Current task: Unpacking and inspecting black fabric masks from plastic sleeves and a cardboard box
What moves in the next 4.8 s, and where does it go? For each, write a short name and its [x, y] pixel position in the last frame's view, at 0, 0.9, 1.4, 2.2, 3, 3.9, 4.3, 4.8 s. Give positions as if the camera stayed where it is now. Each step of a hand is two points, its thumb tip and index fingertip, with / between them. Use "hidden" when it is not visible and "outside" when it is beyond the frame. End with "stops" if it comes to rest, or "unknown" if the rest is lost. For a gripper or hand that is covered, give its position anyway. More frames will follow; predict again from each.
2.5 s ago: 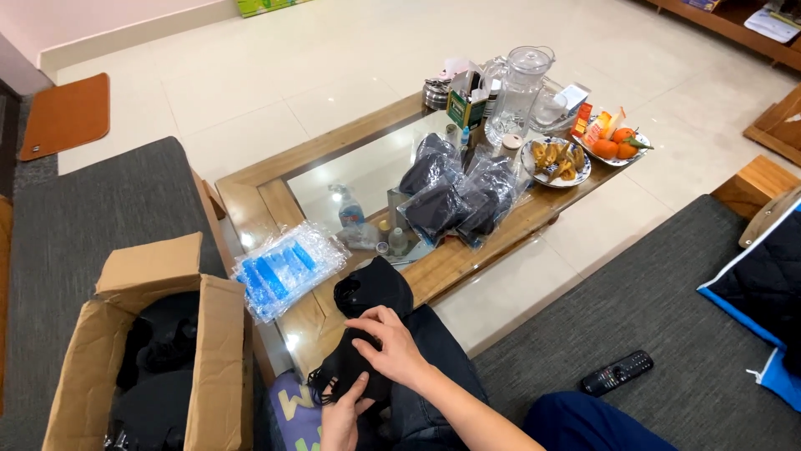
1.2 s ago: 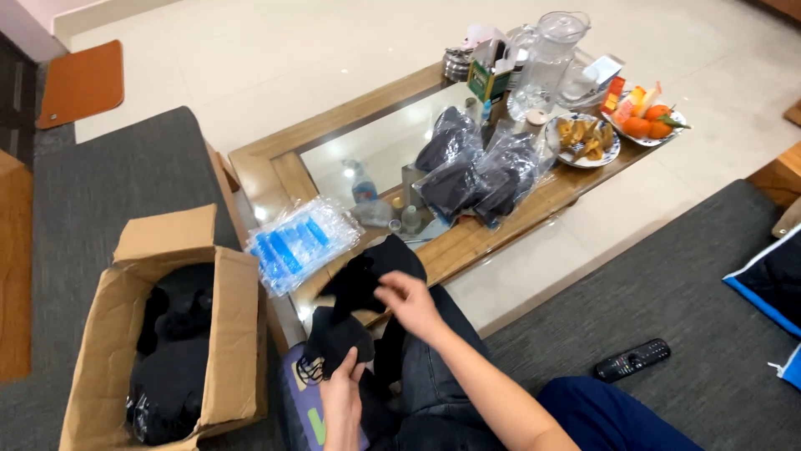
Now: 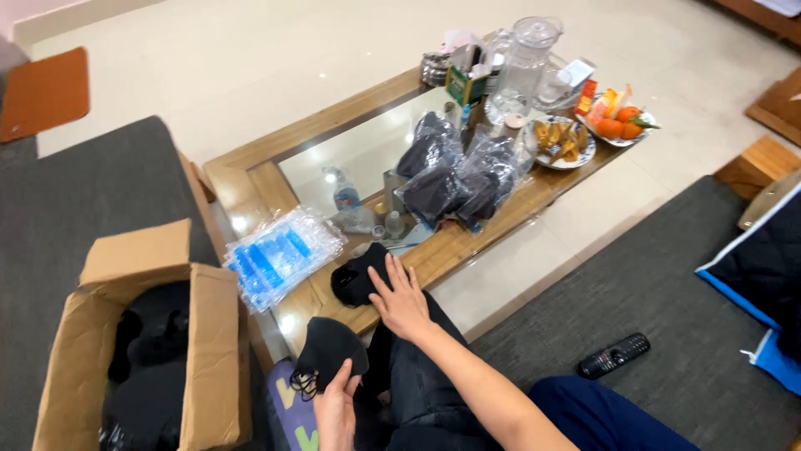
left hand: [349, 363]/[332, 353] [359, 360]/[343, 348] [361, 363]/[345, 347] [335, 359]/[326, 349] [342, 364]/[328, 356] [347, 362]/[334, 355] [358, 357]/[353, 349] [361, 360]/[356, 357]
right hand: [370, 295]/[369, 266] [351, 334]/[343, 303] [352, 331]/[342, 309] [343, 355]/[337, 337] [381, 282]/[383, 271] [361, 303]/[358, 274] [356, 315]/[349, 296] [349, 329]/[342, 320]

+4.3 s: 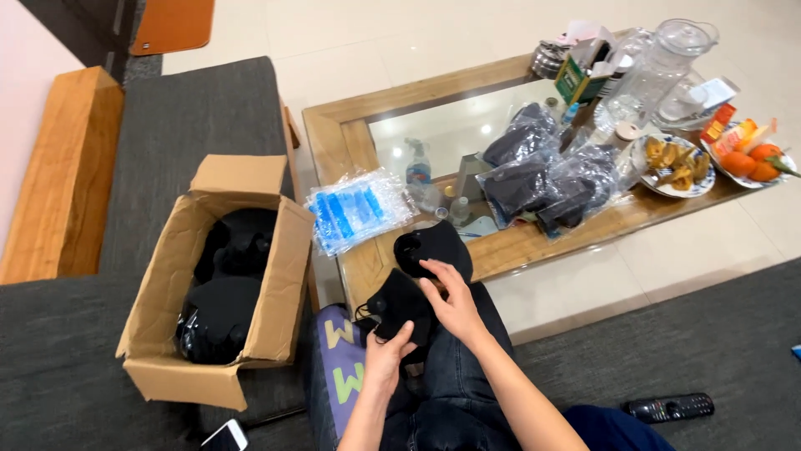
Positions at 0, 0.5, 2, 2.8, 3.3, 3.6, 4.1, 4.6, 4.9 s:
small bunch of black fabric masks: [398, 307] [402, 313] [383, 309] [383, 304] [428, 241] [436, 247] hidden hidden hidden
left hand: [411, 323]/[407, 314] [414, 326]/[409, 322] [397, 323]/[391, 312] [400, 319]/[390, 309] [397, 321]/[392, 307] [397, 322]/[393, 306] [405, 272]/[388, 238] [412, 270]/[412, 227] [417, 267]/[419, 238]
right hand: [423, 282]/[420, 263] [416, 293]/[411, 283] [452, 255]/[458, 240] [401, 304]/[405, 305] [441, 242]/[446, 239] [451, 249]/[467, 233] [430, 258]/[444, 241] [426, 267]/[429, 249] [428, 272]/[429, 251]

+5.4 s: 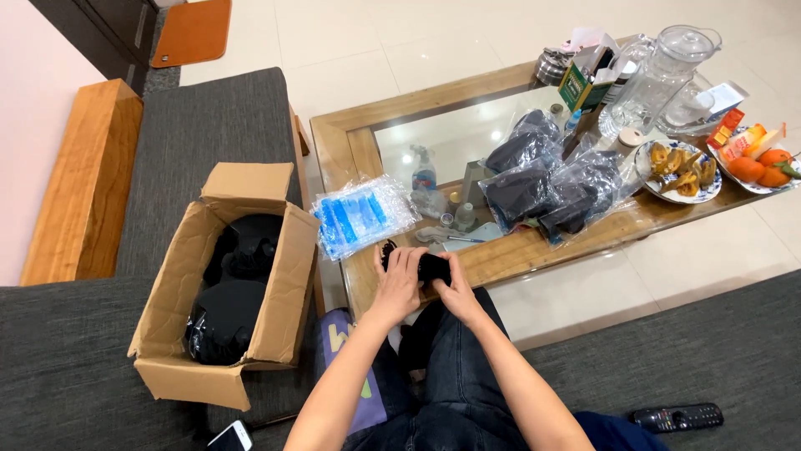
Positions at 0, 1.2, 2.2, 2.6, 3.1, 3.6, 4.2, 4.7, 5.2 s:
stack of black fabric masks: [425, 267] [415, 275] [435, 264] [452, 259] [455, 270] [438, 273] [429, 273] [431, 272] [418, 278]
clear plastic sleeve with blue label: hidden [362, 215] [362, 214] [387, 231] [397, 263] [393, 261] [397, 258] [408, 259] [407, 270]
left hand: [407, 282]/[427, 249] [411, 267]/[402, 259] [364, 248]/[367, 247] [369, 265]/[374, 258] [421, 277]/[411, 269] [407, 274]/[405, 275] [414, 282]/[412, 281] [394, 280]/[339, 270] [417, 289]/[413, 277]
right hand: [440, 278]/[438, 257] [418, 279]/[426, 265] [436, 267]/[445, 262] [454, 258]/[462, 255] [453, 274]/[464, 263] [436, 281]/[451, 262] [429, 281]/[438, 258] [433, 269]/[443, 257] [432, 254]/[447, 260]

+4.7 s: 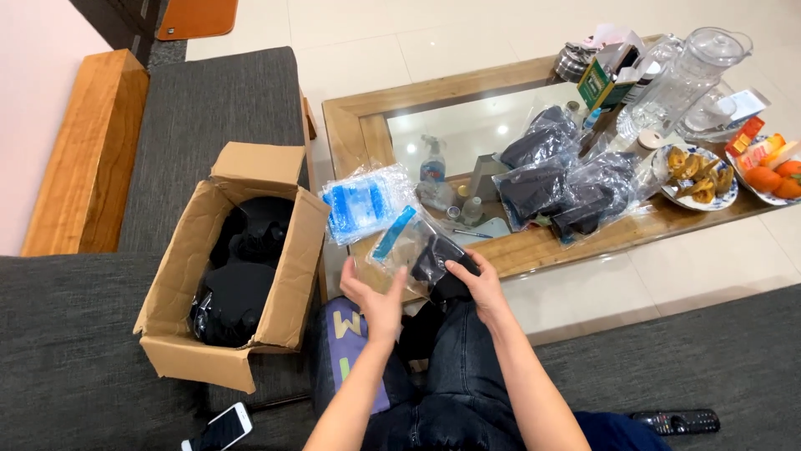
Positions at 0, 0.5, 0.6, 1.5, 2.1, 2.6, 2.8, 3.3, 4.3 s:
stack of black fabric masks: [443, 266] [431, 271] [429, 271] [414, 290] [447, 250] [457, 237] [510, 186] [606, 154] [599, 158]
clear plastic sleeve with blue label: [419, 251] [419, 262] [420, 265] [421, 285] [451, 244] [456, 229] [512, 182] [609, 155] [600, 160]
left hand: [406, 271]/[351, 258] [428, 282]/[424, 269] [434, 285]/[428, 274] [403, 281]/[409, 279] [407, 258]/[387, 239] [401, 260]/[402, 249] stops
right hand: [444, 263]/[455, 251] [446, 247]/[459, 255] [442, 256]/[449, 254] [440, 275]/[461, 245] [438, 262]/[467, 222] [459, 245]/[476, 226] [516, 184]/[537, 177] [603, 152]/[636, 158] [604, 167]/[641, 145]

